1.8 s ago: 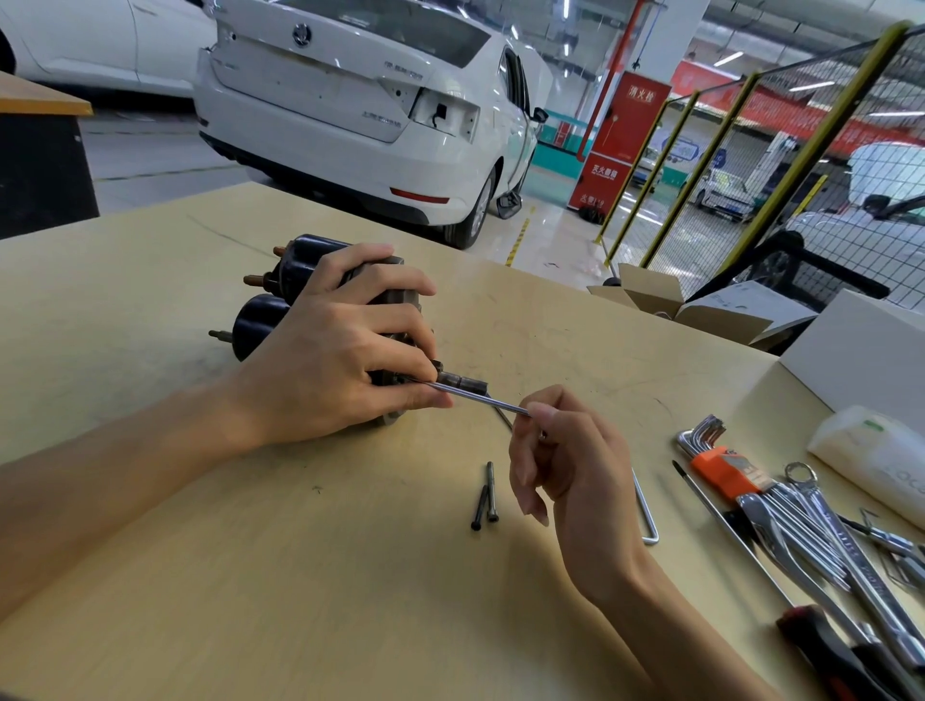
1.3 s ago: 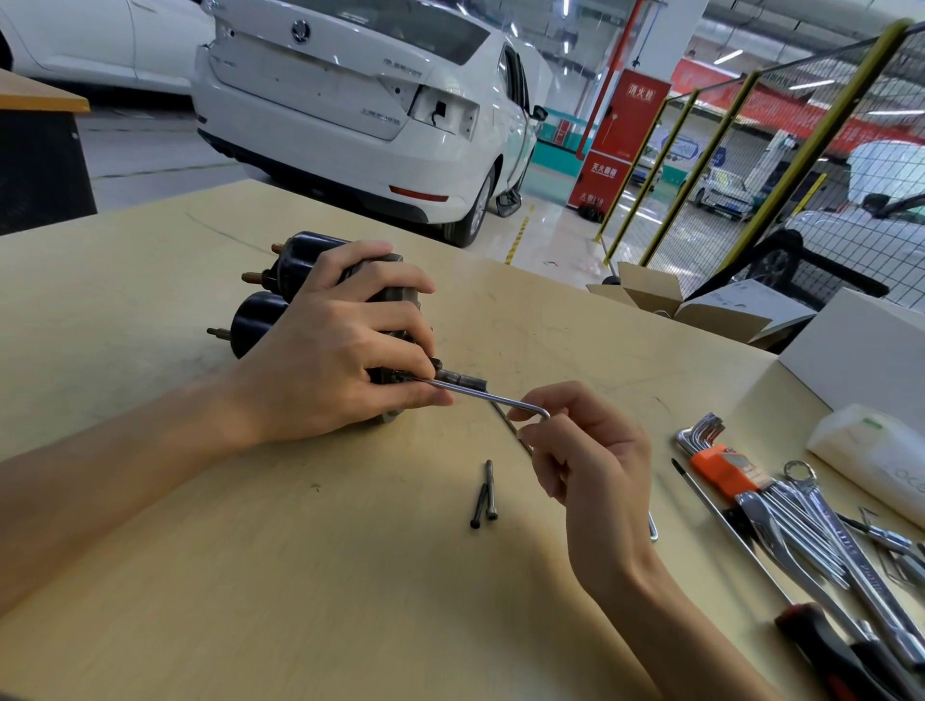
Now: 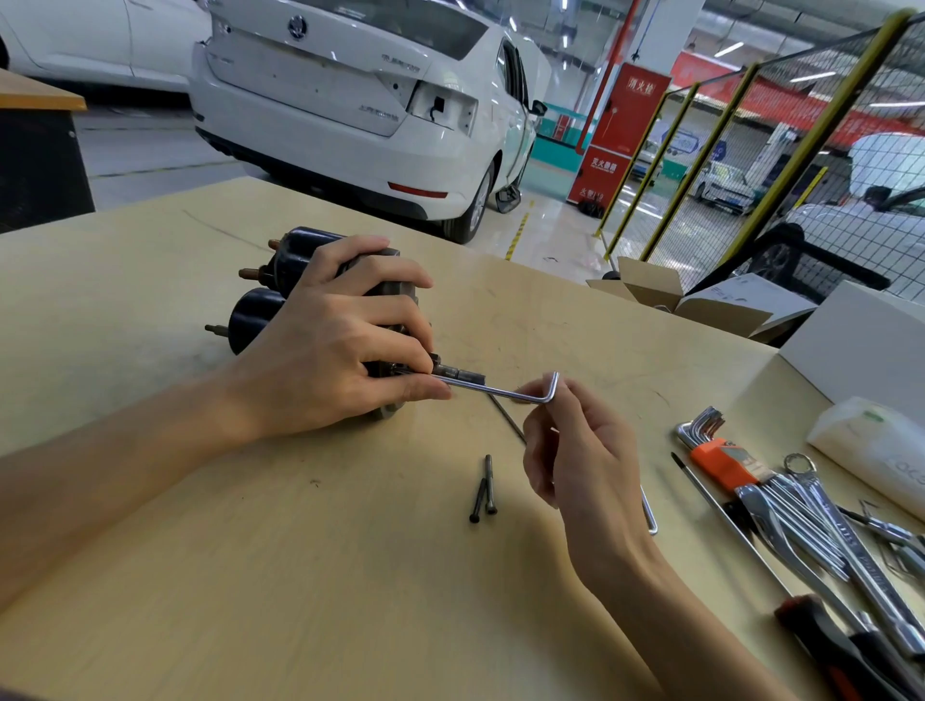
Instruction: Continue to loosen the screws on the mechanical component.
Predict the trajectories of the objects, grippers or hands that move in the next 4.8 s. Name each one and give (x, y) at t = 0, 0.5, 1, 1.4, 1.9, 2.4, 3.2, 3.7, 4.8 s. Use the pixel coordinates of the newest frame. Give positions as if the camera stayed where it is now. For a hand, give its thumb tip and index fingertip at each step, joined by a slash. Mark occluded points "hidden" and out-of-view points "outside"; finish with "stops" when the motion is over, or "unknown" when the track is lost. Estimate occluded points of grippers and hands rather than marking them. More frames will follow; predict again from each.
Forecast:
right hand: (549, 377)/(513, 402) (546, 371)/(506, 444) (550, 369)/(496, 446) (531, 400)/(496, 448) (527, 426)/(492, 444) (528, 417)/(486, 430) (553, 372)/(506, 434) (538, 385)/(500, 437) (533, 404)/(499, 393)

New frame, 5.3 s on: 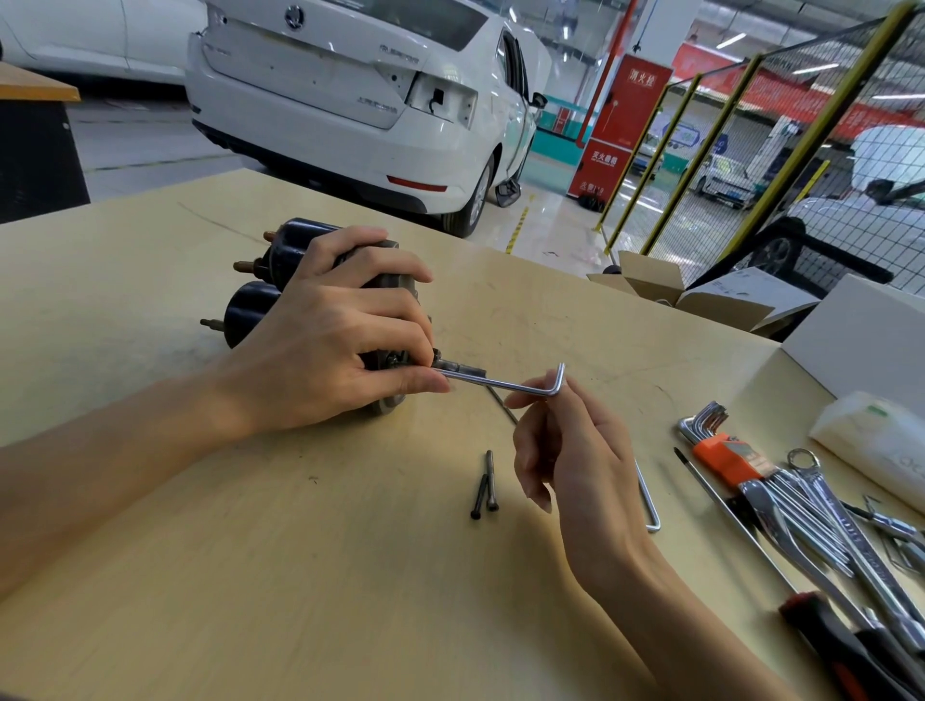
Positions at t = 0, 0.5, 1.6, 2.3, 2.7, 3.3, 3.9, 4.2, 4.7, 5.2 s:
right hand: (549, 381)/(504, 416) (562, 363)/(509, 435) (540, 397)/(507, 427) (536, 415)/(495, 423) (540, 403)/(505, 389) (553, 372)/(509, 424) (557, 354)/(515, 429) (565, 357)/(510, 420) (575, 354)/(509, 428) (535, 388)/(504, 431)

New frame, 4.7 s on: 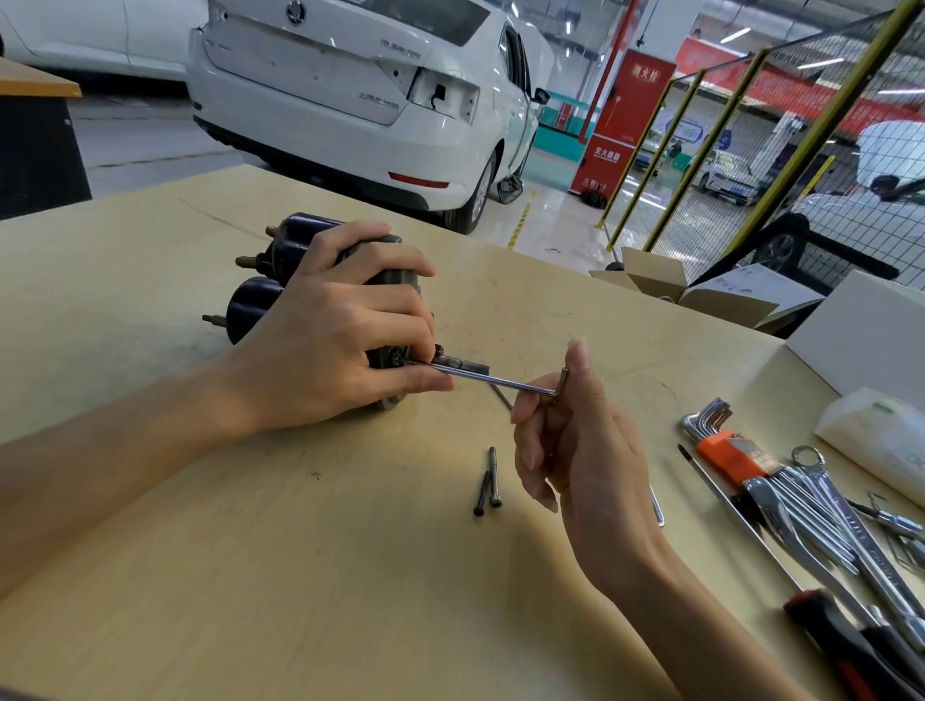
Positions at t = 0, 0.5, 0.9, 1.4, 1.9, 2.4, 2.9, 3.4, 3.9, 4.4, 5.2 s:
right hand: (580, 349)/(513, 424) (540, 383)/(508, 427) (530, 414)/(503, 427) (541, 408)/(491, 409) (542, 396)/(504, 388) (552, 367)/(503, 403) (568, 358)/(509, 410) (572, 353)/(511, 421) (569, 357)/(507, 414) (546, 404)/(515, 423) (542, 407)/(494, 415)

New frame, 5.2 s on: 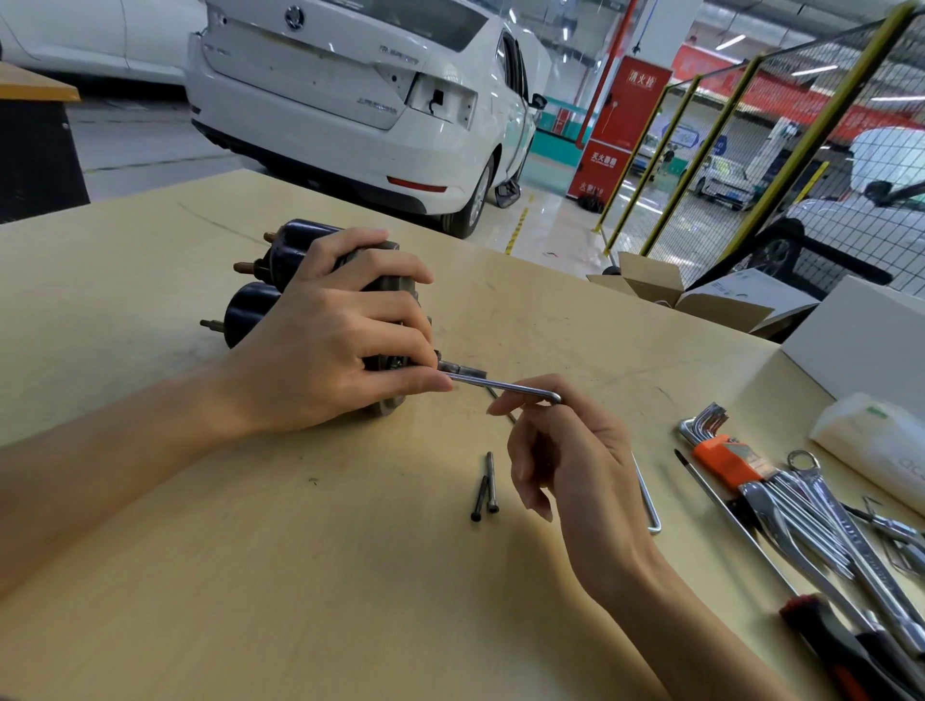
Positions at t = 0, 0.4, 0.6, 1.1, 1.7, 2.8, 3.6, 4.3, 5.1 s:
right hand: (537, 412)/(489, 421) (551, 397)/(531, 365) (550, 388)/(507, 402) (555, 365)/(504, 434) (565, 363)/(495, 424) (538, 400)/(513, 429) (540, 416)/(499, 425) (542, 404)/(517, 384) (565, 364)/(516, 435)

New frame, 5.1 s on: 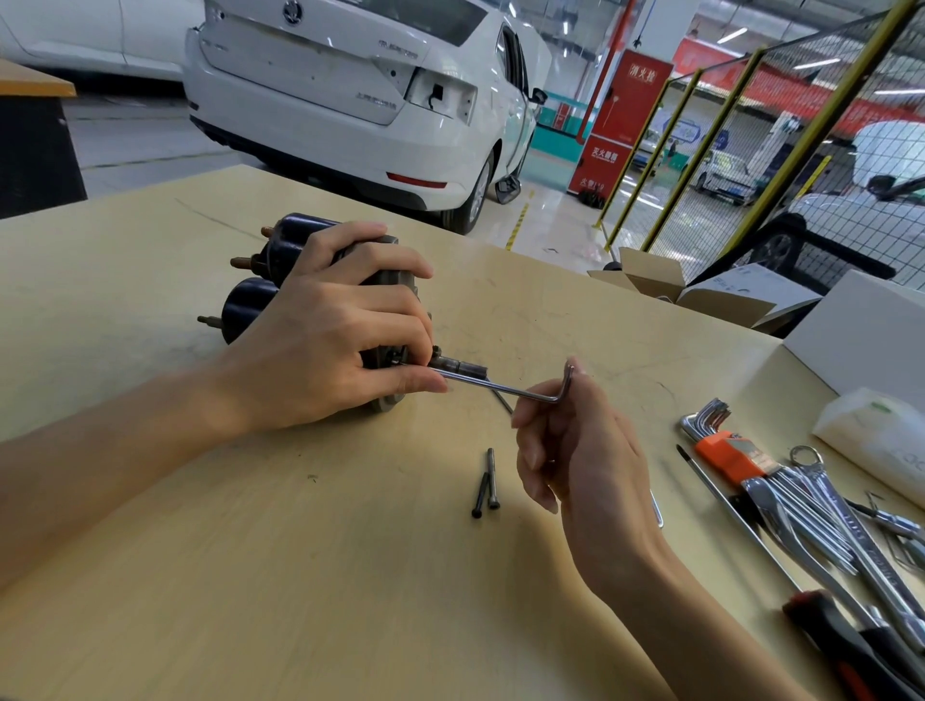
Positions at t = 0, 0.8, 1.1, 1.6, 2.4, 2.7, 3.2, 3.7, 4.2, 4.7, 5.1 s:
right hand: (568, 358)/(518, 430) (565, 357)/(550, 448) (547, 387)/(536, 450) (544, 423)/(504, 443) (540, 408)/(499, 418) (557, 383)/(522, 391) (565, 360)/(528, 429) (565, 352)/(527, 427) (554, 364)/(518, 439) (537, 409)/(510, 445) (538, 412)/(497, 433)

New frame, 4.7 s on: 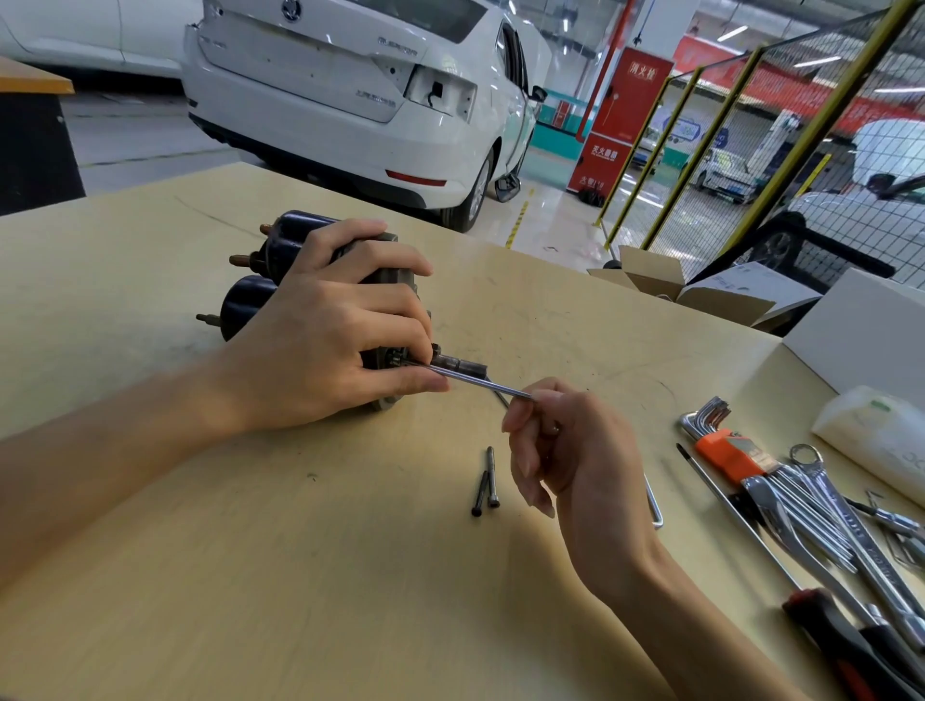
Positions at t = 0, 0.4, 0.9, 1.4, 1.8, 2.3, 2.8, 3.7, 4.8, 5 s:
silver L-shaped hex key: (483, 383) (500, 379) (505, 380) (507, 376) (503, 394) (503, 388) (502, 384) stops
right hand: (537, 408)/(510, 444) (538, 411)/(497, 432) (544, 396)/(499, 403) (553, 387)/(518, 383) (575, 353)/(518, 423) (580, 345)/(505, 420) (585, 345)/(523, 443) (557, 372)/(508, 437) (551, 388)/(502, 433) (546, 409)/(500, 429)

